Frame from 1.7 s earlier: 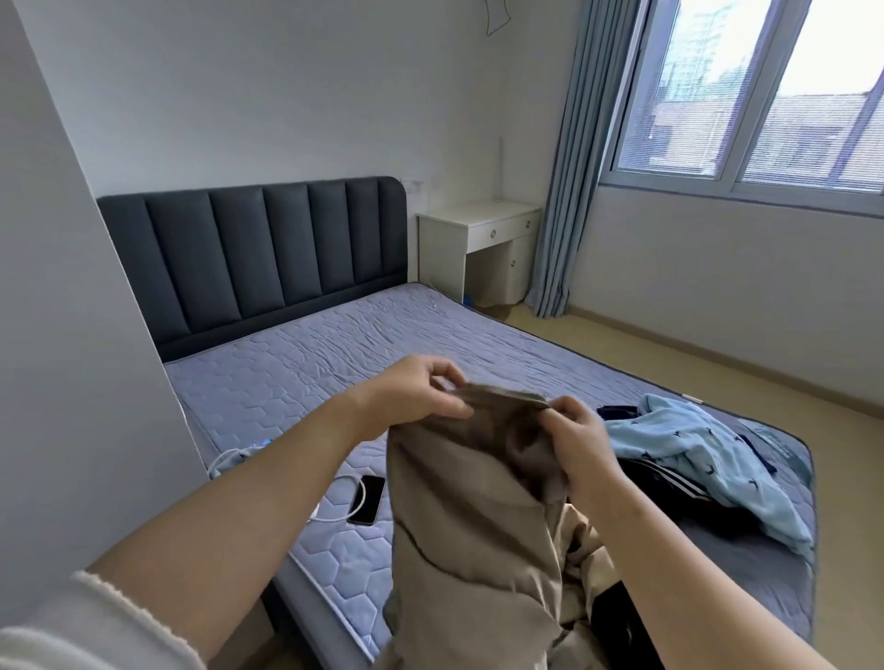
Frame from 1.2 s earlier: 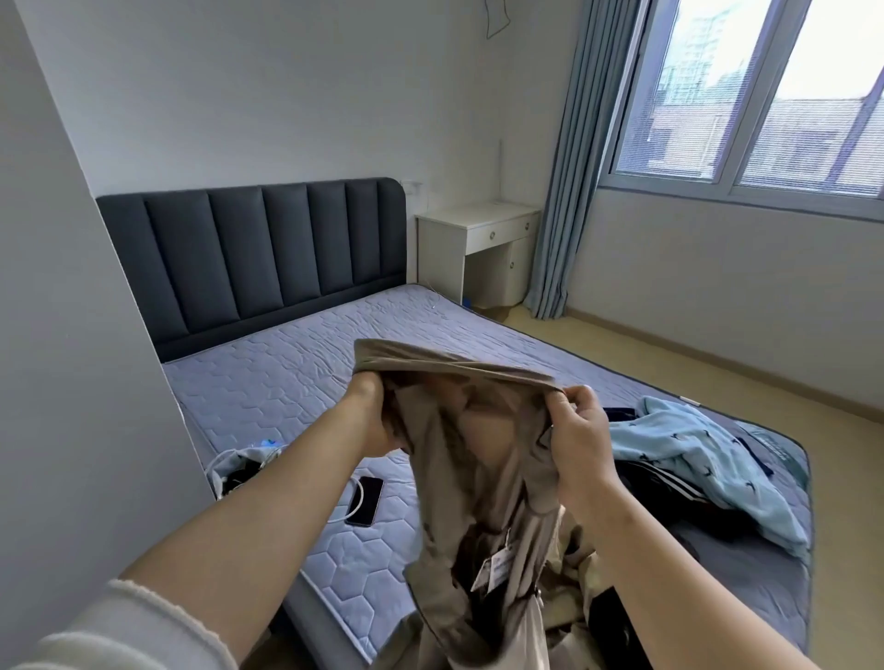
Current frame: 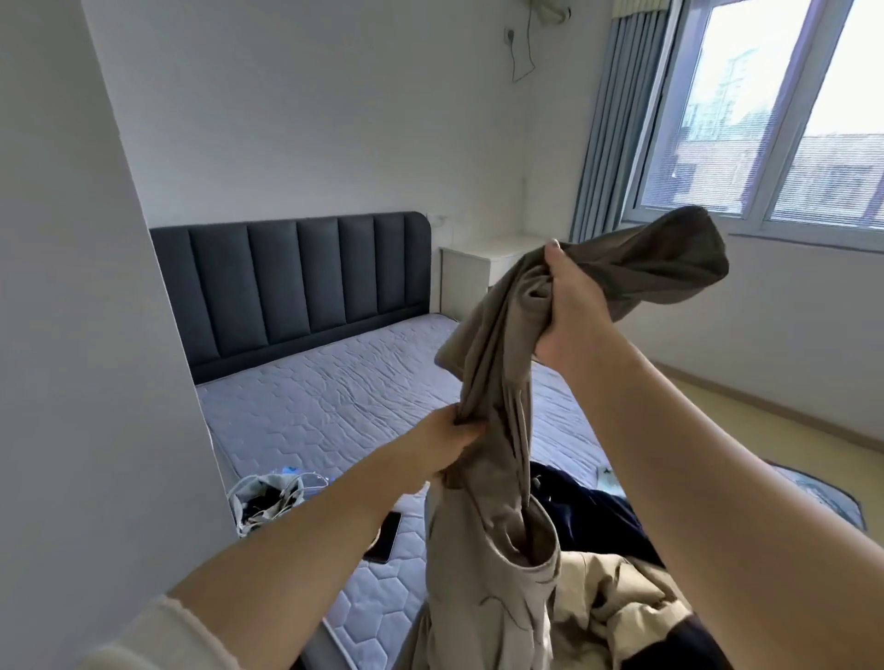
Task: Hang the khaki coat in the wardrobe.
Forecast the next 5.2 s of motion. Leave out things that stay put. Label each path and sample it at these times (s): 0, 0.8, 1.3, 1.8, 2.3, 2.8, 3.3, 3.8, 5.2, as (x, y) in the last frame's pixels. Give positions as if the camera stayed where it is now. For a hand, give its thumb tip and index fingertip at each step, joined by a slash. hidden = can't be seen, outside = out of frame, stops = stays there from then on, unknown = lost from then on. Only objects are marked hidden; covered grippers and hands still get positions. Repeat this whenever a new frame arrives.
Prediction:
taupe hooded zip jacket: (497, 449) (281, 548) outside hidden hidden hidden hidden hidden hidden
left hand: (487, 421)/(484, 413) (245, 348)/(184, 339) unknown
right hand: (537, 239)/(525, 263) (301, 423)/(301, 407) unknown

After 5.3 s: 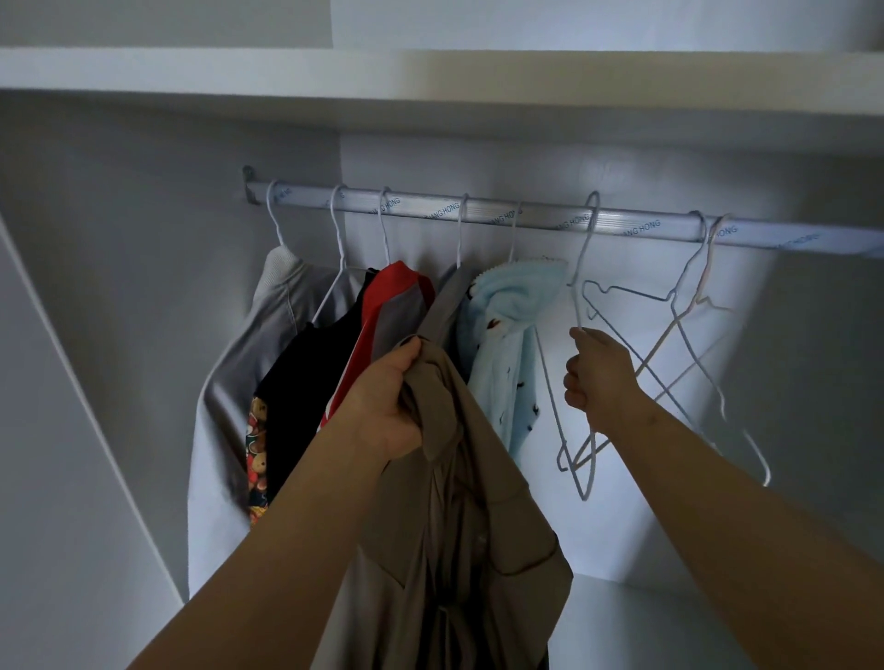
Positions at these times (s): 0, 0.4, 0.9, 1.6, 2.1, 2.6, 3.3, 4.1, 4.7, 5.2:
taupe hooded zip jacket: (456, 518) (426, 562) outside outside outside outside outside outside outside outside
white wire hanger: (569, 366) (569, 415) outside outside outside (657, 632) (637, 472) (428, 600) (522, 514) (527, 590)
left hand: (426, 344)/(450, 363) (414, 360)/(439, 380) (409, 497)/(429, 508) (372, 521)/(384, 512) (467, 647)/(499, 609) (501, 546)/(507, 469) (432, 387)/(446, 340) (273, 495)/(274, 472) (394, 523)/(406, 516) (418, 505)/(400, 465)
right hand: (576, 336)/(560, 329) (558, 392)/(569, 401) (658, 616)/(635, 641) outside outside (708, 657)/outside outside (673, 577)/(672, 572) (604, 529)/(613, 521) (623, 570)/(647, 616)

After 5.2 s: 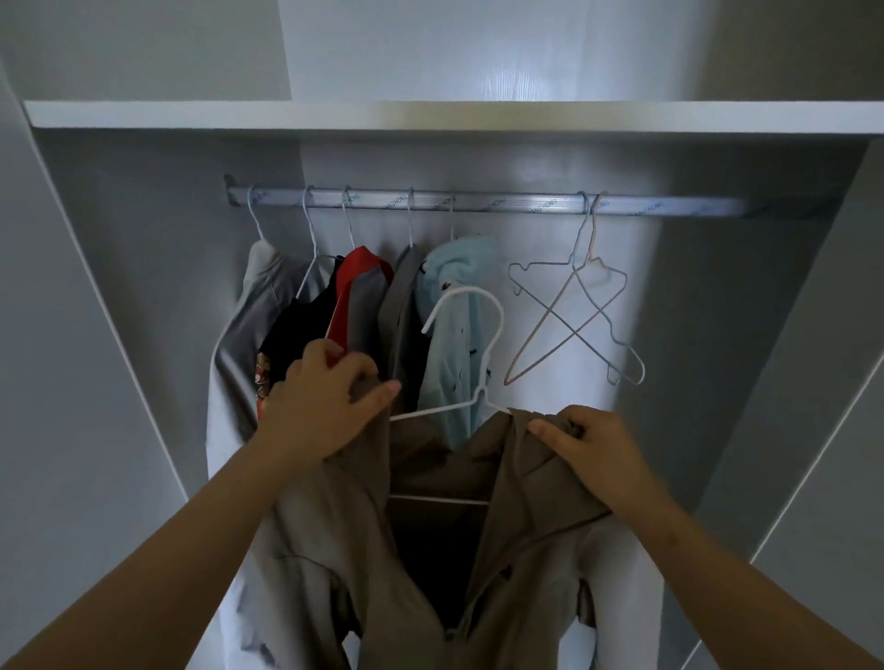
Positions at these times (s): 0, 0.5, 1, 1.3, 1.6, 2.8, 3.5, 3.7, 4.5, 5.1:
taupe hooded zip jacket: (442, 553) (468, 548) (566, 580) (612, 574) (659, 561) (525, 370) (511, 376) (502, 387) (505, 428) (497, 503)
white wire hanger: (467, 435) (510, 411) (642, 486) (697, 502) (718, 497) (517, 228) (497, 233) (499, 252) (523, 261) (501, 290)
left hand: (392, 390)/(378, 374) (424, 386)/(424, 385) (536, 433)/(539, 440) (494, 355)/(492, 336) (524, 368)/(508, 347) (457, 318)/(459, 315) (447, 337)/(459, 322) (446, 334)/(456, 319) (449, 391)/(459, 381) outside
right hand: (527, 418)/(544, 445) (604, 405)/(600, 399) (608, 470)/(667, 491) (651, 496)/(698, 513) (676, 500)/(697, 516) (527, 264)/(523, 267) (512, 262)/(508, 271) (503, 285)/(504, 284) (525, 386)/(518, 371) outside

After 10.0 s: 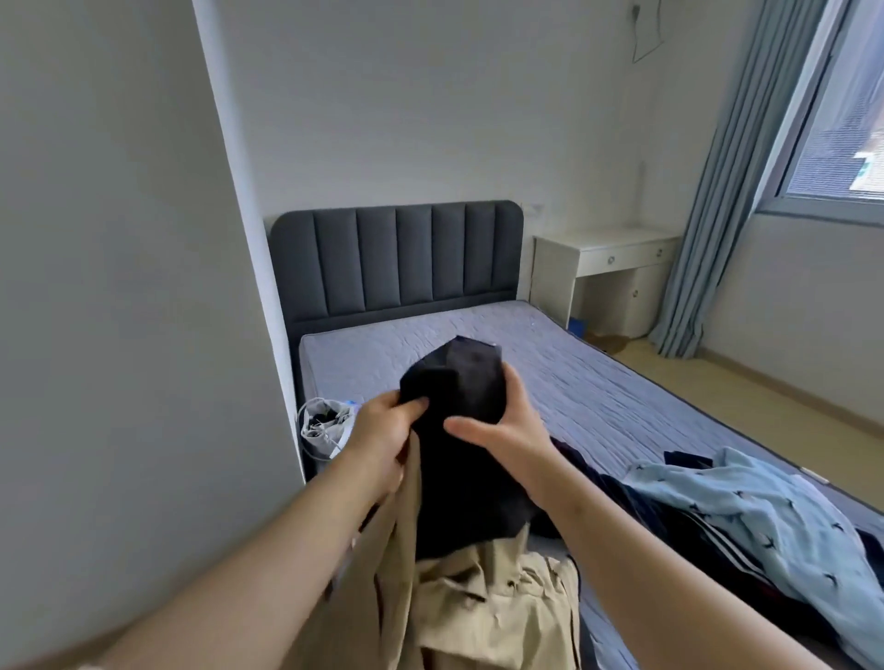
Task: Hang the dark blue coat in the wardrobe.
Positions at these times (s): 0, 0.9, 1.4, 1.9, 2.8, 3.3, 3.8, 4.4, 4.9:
khaki and black coat: (456, 532) (493, 523) (456, 547) (408, 547) (285, 387) (194, 557) outside outside hidden
left hand: (426, 398)/(438, 392) (467, 455)/(472, 444) (444, 389)/(452, 392) (390, 386)/(379, 394) (181, 168)/(199, 192) (198, 340)/(200, 368) outside unknown
right hand: (439, 418)/(485, 355) (523, 358)/(523, 362) (471, 435)/(492, 355) (416, 409)/(406, 422) (406, 213)/(389, 200) (255, 327)/(240, 316) (20, 480)/outside outside unknown

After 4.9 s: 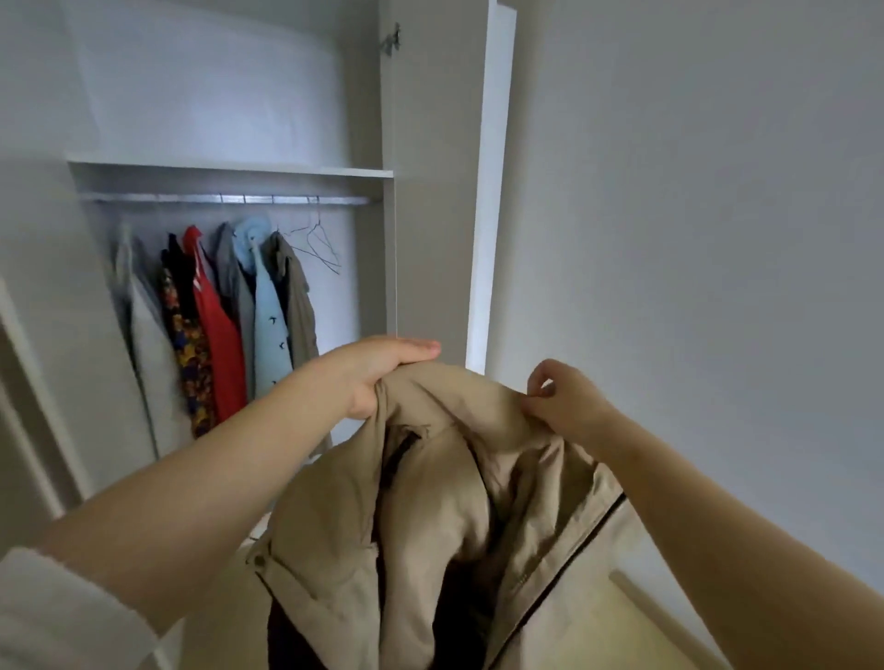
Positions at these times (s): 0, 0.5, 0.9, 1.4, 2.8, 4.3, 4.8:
khaki and black coat: (428, 525) (319, 474) (311, 383) (308, 337) (287, 273) (286, 267) (290, 282)
left hand: (442, 354)/(444, 356) (329, 325)/(327, 322) (300, 341)/(288, 327) (284, 314)/(280, 309) (281, 223)/(281, 227) (276, 225)/(281, 226) (279, 236)/(284, 237)
right hand: (525, 398)/(529, 395) (344, 355)/(339, 380) (322, 284)/(310, 290) (332, 251)/(332, 269) (344, 255)/(337, 241) (335, 240)/(330, 237) (339, 251)/(334, 250)

